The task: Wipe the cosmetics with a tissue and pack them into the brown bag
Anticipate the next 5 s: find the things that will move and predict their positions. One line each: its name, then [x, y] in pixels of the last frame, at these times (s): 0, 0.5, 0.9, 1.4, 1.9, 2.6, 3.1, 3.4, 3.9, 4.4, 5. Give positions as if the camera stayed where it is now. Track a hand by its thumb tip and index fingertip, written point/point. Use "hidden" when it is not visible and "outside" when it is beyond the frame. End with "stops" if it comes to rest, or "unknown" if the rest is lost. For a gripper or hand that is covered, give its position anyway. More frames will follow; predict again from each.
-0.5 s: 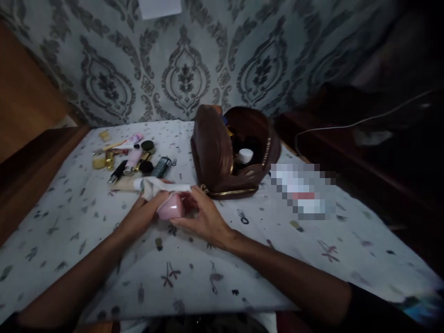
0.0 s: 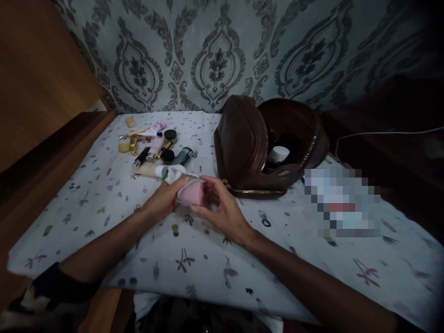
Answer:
pink jar: [191, 192] [191, 195] [192, 195] [198, 187] [191, 199] [193, 197] [208, 197] [353, 85] [278, 119] hidden hidden
white tissue: [178, 175] [176, 177] [179, 178] [184, 183] [184, 182] [176, 193] [175, 186] [183, 190] [188, 191] stops
left hand: [192, 175]/[193, 178] [193, 175]/[196, 181] [189, 176]/[193, 179] [195, 198]/[203, 168] [193, 178]/[199, 191] [192, 175]/[184, 212] [191, 176]/[179, 198] [195, 178]/[183, 202] [201, 181]/[186, 207] [202, 184]/[185, 210] [203, 185]/[187, 206]
right hand: [189, 207]/[197, 179] [193, 206]/[192, 182] [189, 207]/[195, 185] [197, 194]/[199, 178] [189, 211]/[192, 185] [200, 203]/[193, 186] [213, 209]/[212, 179] [328, 117]/[375, 53] [280, 128]/[280, 111] [270, 140]/[269, 134] [266, 138]/[267, 131]

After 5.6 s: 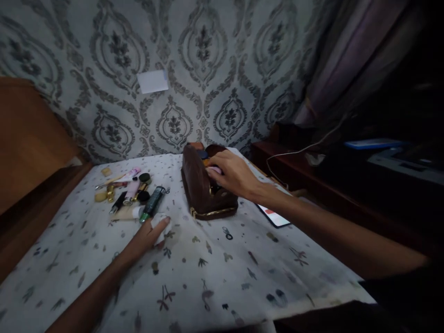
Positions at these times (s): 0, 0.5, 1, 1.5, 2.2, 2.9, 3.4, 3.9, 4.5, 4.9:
white tissue: [160, 227] [157, 223] [103, 199] [136, 218] [133, 213] [138, 221] [130, 230] [143, 213] stops
cream tube with white cap: [127, 213] [127, 213] [127, 213] [139, 216] [157, 221] [159, 231] [151, 236] [160, 218] [162, 216] [163, 216]
left hand: [171, 217]/[164, 237] [165, 215]/[162, 231] [110, 201]/[116, 193] [133, 217]/[142, 206] [146, 207]/[148, 199] [147, 206]/[150, 211] [146, 204]/[141, 220] [151, 212]/[144, 210] [155, 212]/[146, 206] [153, 211]/[147, 206]
right hand: [207, 170]/[209, 171] [167, 226]/[180, 237] [162, 225]/[171, 238] [161, 228]/[173, 239] [159, 231]/[157, 223] [158, 239]/[160, 235] [158, 248]/[154, 239] [166, 230]/[169, 226] [167, 225]/[171, 224] [168, 224]/[170, 221]

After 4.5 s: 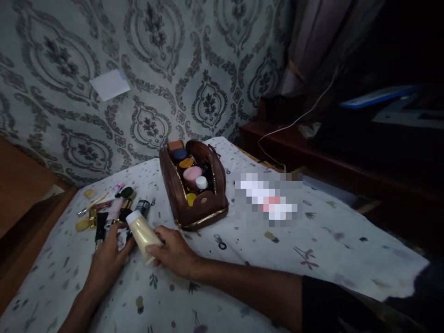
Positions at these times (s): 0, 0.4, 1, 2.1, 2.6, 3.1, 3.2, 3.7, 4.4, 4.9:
white tissue: [121, 240] [121, 240] [124, 240] [124, 256] [96, 249] [99, 251] [99, 251] [97, 258] [118, 240] [100, 253]
cream tube with white cap: [144, 235] [144, 235] [140, 231] [121, 246] [115, 265] [109, 261] [115, 258] [91, 272] [89, 257] [102, 244]
dark green bottle: [142, 211] [142, 211] [142, 211] [142, 211] [142, 211] [142, 211] [142, 211] [142, 211] [142, 211] [124, 219]
left hand: [134, 233]/[127, 227] [131, 233]/[128, 227] [131, 237]/[127, 224] [114, 228]/[136, 221] [107, 227]/[115, 232] unknown
right hand: [146, 249]/[151, 245] [146, 247]/[150, 243] [149, 240]/[150, 241] [134, 253]/[134, 251] [124, 318]/[127, 251] [138, 245]/[128, 264] [143, 235]/[131, 262] [140, 238]/[132, 263] [139, 240]/[140, 242] [142, 233]/[145, 232]

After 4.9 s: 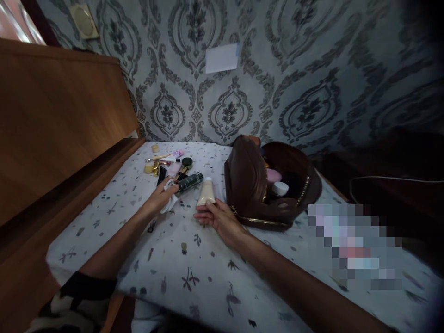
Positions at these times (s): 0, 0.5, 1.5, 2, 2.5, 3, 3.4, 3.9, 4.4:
white tissue: [169, 197] [180, 215] [179, 205] [168, 201] [179, 204] [204, 217] [197, 204] [213, 209] [183, 189]
dark green bottle: [188, 182] [198, 198] [199, 228] [189, 214] [196, 215] [198, 218] [201, 222] [204, 199] [198, 214]
left hand: [181, 184]/[179, 182] [189, 213]/[190, 202] [195, 187]/[198, 199] [180, 186]/[182, 191] [185, 186]/[191, 183] [210, 222]/[214, 194] [202, 208]/[202, 183] [209, 214]/[208, 201] [184, 184]/[187, 186]
right hand: [203, 201]/[204, 201] [203, 198]/[201, 194] [200, 210]/[191, 226] [191, 222]/[192, 216] [197, 212]/[192, 216] [200, 213]/[197, 212] [201, 215]/[199, 213] [204, 210]/[206, 204] [200, 211]/[195, 213]

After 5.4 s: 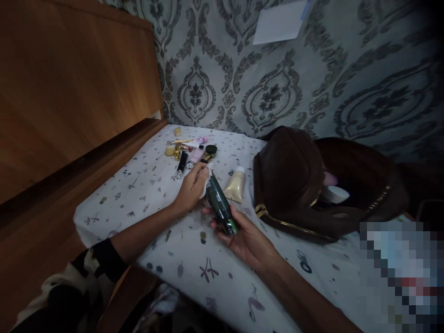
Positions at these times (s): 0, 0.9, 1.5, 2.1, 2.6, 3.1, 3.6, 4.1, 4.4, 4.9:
white tissue: [206, 182] [203, 188] [196, 181] [205, 193] [195, 184] [200, 181] [197, 184] [210, 210] [200, 198] [226, 226]
dark green bottle: [220, 204] [222, 203] [211, 200] [221, 205] [212, 199] [217, 196] [215, 198] [226, 207] [222, 201] [243, 206]
left hand: [208, 167]/[213, 170] [214, 166]/[216, 172] [200, 162]/[201, 175] [214, 179]/[213, 183] [201, 162]/[198, 176] [205, 169]/[205, 173] [200, 165]/[198, 177] [224, 198]/[219, 196] [212, 181]/[204, 191] [244, 211]/[238, 206]
right hand: [226, 203]/[213, 202] [231, 202]/[223, 201] [220, 211]/[213, 203] [229, 205]/[224, 213] [223, 207]/[216, 201] [230, 201]/[224, 198] [218, 212]/[220, 194] [227, 203]/[223, 209] [231, 202]/[229, 200] [237, 208]/[242, 215]

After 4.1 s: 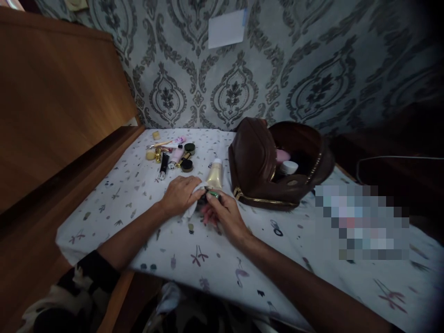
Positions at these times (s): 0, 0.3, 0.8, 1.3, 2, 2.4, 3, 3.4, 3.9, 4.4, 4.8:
white tissue: [194, 203] [183, 194] [204, 211] [190, 207] [193, 208] [270, 184] [219, 181] [218, 181] [219, 181] [219, 182] [214, 175]
dark green bottle: [207, 196] [202, 191] [216, 189] [207, 197] [216, 198] [327, 160] [287, 113] [265, 121] [259, 129] [263, 130] [263, 130]
left hand: [203, 189]/[200, 188] [191, 176]/[186, 186] [216, 194]/[214, 192] [205, 222]/[200, 201] [215, 228]/[213, 200] [295, 182]/[278, 172] [229, 174]/[219, 179] [228, 174]/[219, 179] [228, 174]/[219, 179] [228, 175]/[219, 179] [223, 170]/[214, 171]
right hand: [205, 192]/[205, 199] [208, 190]/[208, 189] [210, 193]/[217, 199] [210, 197]/[208, 185] [241, 180]/[246, 185] outside [317, 88]/[320, 87] [272, 116]/[273, 113] [269, 132]/[268, 129] [275, 132]/[271, 122] [305, 136]/[296, 139]

